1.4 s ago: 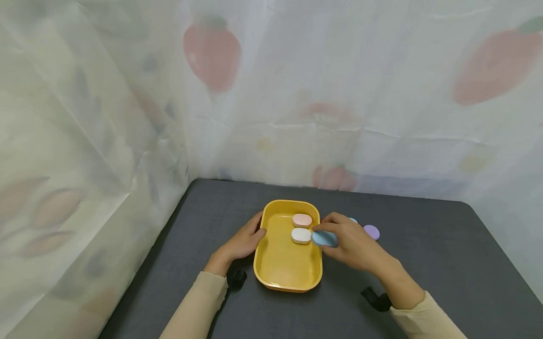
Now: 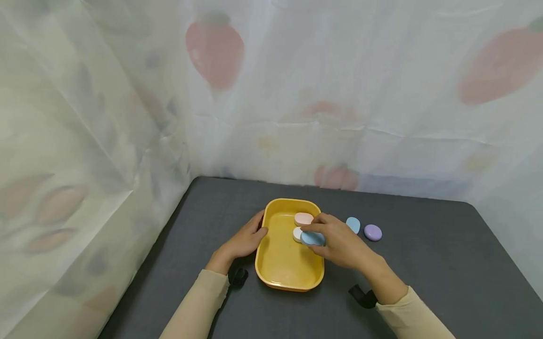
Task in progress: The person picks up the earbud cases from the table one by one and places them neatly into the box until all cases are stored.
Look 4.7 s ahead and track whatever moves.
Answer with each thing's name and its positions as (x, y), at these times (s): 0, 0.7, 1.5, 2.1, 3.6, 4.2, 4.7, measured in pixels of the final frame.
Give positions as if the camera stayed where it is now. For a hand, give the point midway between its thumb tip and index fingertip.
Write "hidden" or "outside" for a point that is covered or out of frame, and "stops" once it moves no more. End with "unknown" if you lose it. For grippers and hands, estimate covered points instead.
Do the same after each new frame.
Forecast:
light blue oval earbud case: (312, 238) (310, 241) (305, 245) (303, 249) stops
right hand: (299, 240) (296, 243) (292, 249) (290, 253) stops

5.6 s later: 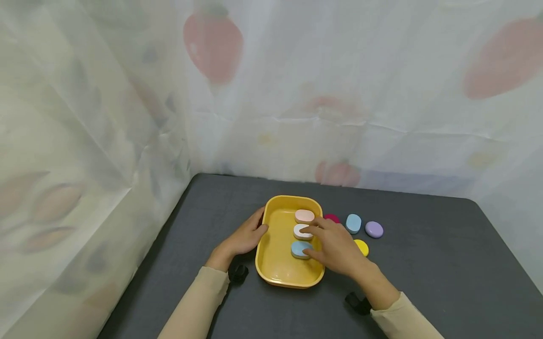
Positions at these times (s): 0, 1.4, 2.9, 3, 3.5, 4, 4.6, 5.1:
right hand: (296, 244) (324, 238) (345, 249) (345, 250) (347, 252) (347, 252) (346, 251) (341, 249)

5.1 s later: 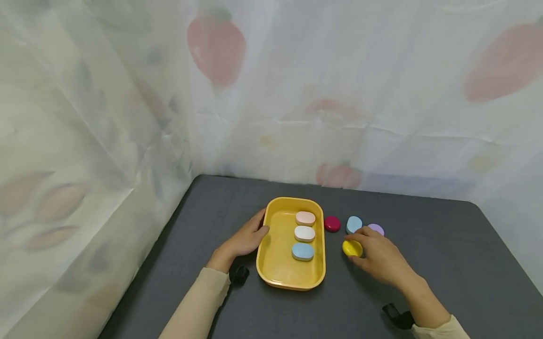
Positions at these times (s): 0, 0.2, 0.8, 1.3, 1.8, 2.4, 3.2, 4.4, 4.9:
yellow round earbud case: (352, 249) (350, 248) (344, 247) (338, 245) (332, 245) (321, 248) (313, 252) (307, 262) (306, 265)
right hand: (342, 251) (340, 250) (333, 250) (326, 249) (320, 248) (311, 252) (302, 255) (297, 265) (296, 269)

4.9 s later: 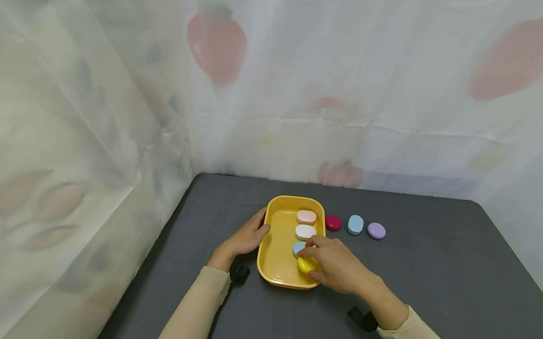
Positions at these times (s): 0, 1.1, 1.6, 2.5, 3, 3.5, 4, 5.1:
right hand: (297, 269) (294, 274) (294, 275) (293, 277) (293, 277) (294, 276) (296, 266) (317, 240)

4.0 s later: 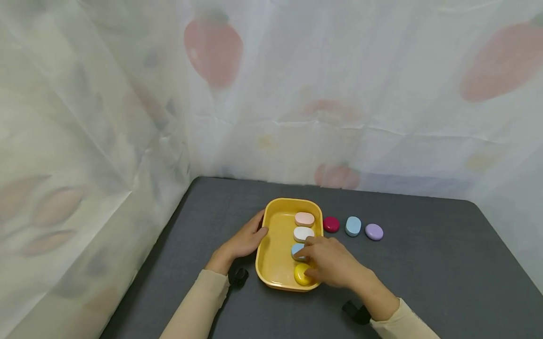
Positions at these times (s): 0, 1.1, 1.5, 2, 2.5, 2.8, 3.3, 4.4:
right hand: (294, 268) (315, 242) (328, 232) (336, 229) (341, 228) stops

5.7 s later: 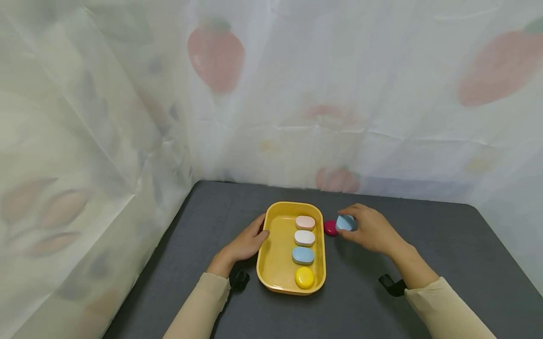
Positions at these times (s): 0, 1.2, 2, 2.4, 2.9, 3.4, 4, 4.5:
light blue oval earbud case: (345, 224) (325, 230) (314, 235) (306, 240) (298, 246) (292, 252) (286, 258) (283, 262)
right hand: (334, 223) (313, 232) (301, 239) (294, 242) (285, 249) (280, 256) (273, 262) (272, 266)

